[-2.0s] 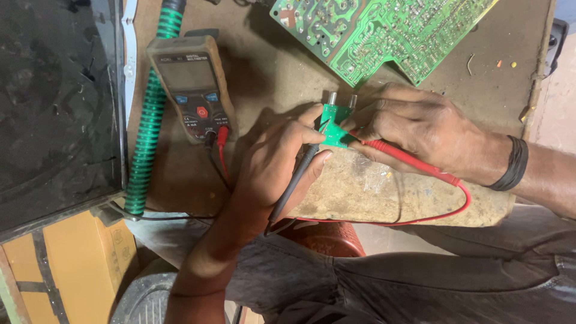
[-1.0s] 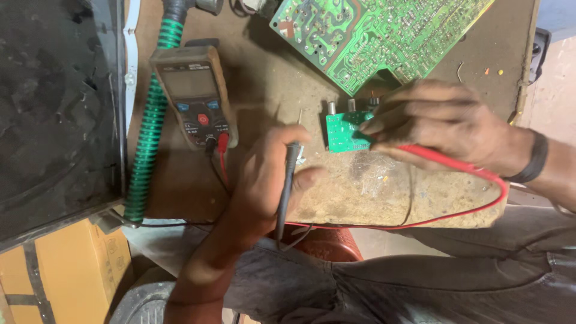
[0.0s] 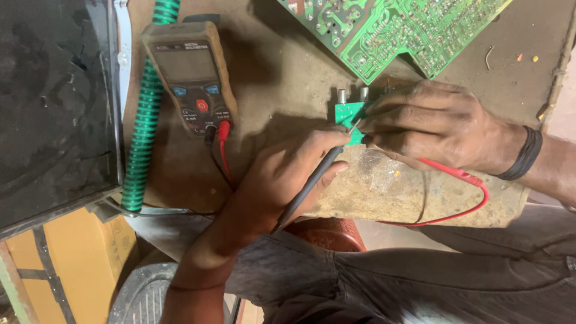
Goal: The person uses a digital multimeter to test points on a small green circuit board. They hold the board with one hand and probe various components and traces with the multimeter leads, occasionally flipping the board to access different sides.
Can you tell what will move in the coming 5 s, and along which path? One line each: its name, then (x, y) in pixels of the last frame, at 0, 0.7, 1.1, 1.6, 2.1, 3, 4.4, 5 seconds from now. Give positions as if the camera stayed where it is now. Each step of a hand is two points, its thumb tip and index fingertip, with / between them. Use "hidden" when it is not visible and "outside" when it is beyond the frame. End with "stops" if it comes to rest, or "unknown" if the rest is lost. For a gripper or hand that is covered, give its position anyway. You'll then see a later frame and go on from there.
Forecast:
small green circuit board: (353, 121) (353, 126) (353, 127) (353, 125) (374, 129) (381, 103) (367, 142) (366, 142)
red multimeter probe: (434, 165) (429, 164) (429, 165) (426, 163) (472, 142) (504, 117) (468, 102) (460, 97)
black multimeter probe: (314, 178) (309, 186) (309, 187) (307, 187) (307, 183) (304, 170) (308, 184) (306, 179)
left hand: (343, 172)/(344, 140) (334, 167)/(336, 152) (332, 169)/(337, 151) (328, 168)/(332, 150) (329, 161)/(336, 138) (325, 149)/(331, 128) (341, 158)/(328, 135) (335, 154)/(325, 131)
right hand: (378, 152)/(380, 142) (372, 154)/(379, 143) (368, 155)/(379, 144) (368, 155)/(378, 143) (409, 146)/(404, 112) (421, 102)/(432, 107) (394, 122)/(416, 147) (384, 117)/(416, 151)

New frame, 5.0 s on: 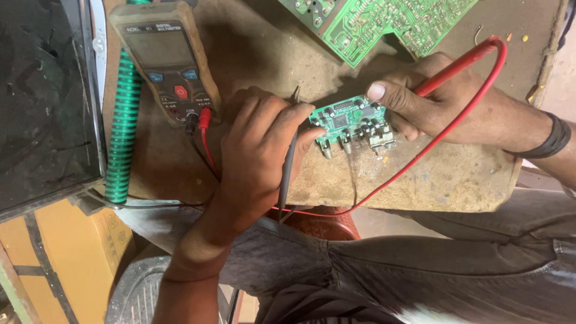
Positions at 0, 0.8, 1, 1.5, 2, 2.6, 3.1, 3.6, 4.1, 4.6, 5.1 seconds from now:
small green circuit board: (352, 121) (356, 113) (357, 110) (356, 107) (355, 107) (343, 114) (339, 154) (339, 154) (339, 154) (356, 117) (361, 118)
red multimeter probe: (447, 73) (465, 46) (466, 44) (468, 46) (467, 49) (476, 122) (469, 193) (462, 254) (456, 308) (400, 185) (386, 180)
black multimeter probe: (289, 157) (283, 156) (283, 154) (284, 154) (283, 155) (292, 142) (293, 140) (294, 148) (268, 152) (275, 124) (273, 142)
left hand: (320, 132)/(308, 107) (318, 136)/(305, 106) (318, 137)/(304, 108) (318, 134)/(305, 112) (318, 134)/(305, 113) (303, 130)/(307, 91) (296, 137)/(304, 94) (294, 140)/(304, 99) (302, 146)/(300, 105) (310, 124)/(320, 106) (317, 131)/(322, 111)
right hand: (370, 95)/(404, 131) (382, 74)/(414, 120) (382, 70)/(409, 114) (384, 67)/(406, 113) (385, 68)/(408, 117) (391, 123)/(365, 102) (527, 152)/(530, 113) outside (433, 249)/(434, 232) (371, 161)/(384, 140) (355, 165)/(367, 148)

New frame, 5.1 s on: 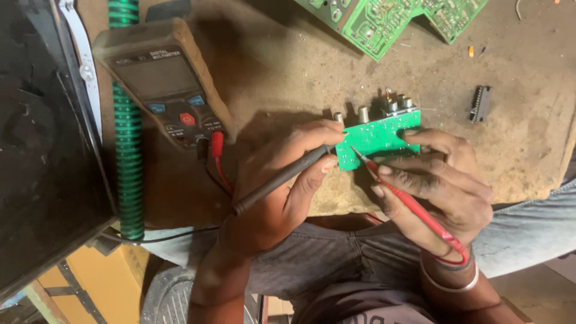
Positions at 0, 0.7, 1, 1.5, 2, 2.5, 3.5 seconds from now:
red multimeter probe: (409, 201) (408, 195) (409, 196) (408, 198) (412, 195) (411, 198) (427, 197)
black multimeter probe: (285, 176) (281, 172) (281, 172) (280, 171) (280, 168) (288, 164) (276, 166)
left hand: (331, 160)/(336, 137) (328, 160)/(333, 155) (328, 160)/(334, 158) (330, 160)/(336, 150) (328, 159)/(334, 149) (329, 159)/(334, 151) (323, 158)/(331, 146)
right hand: (373, 184)/(386, 167) (372, 180)/(384, 161) (372, 181)/(383, 162) (371, 183)/(382, 164) (377, 183)/(387, 163) (373, 186)/(386, 164) (398, 170)/(409, 163)

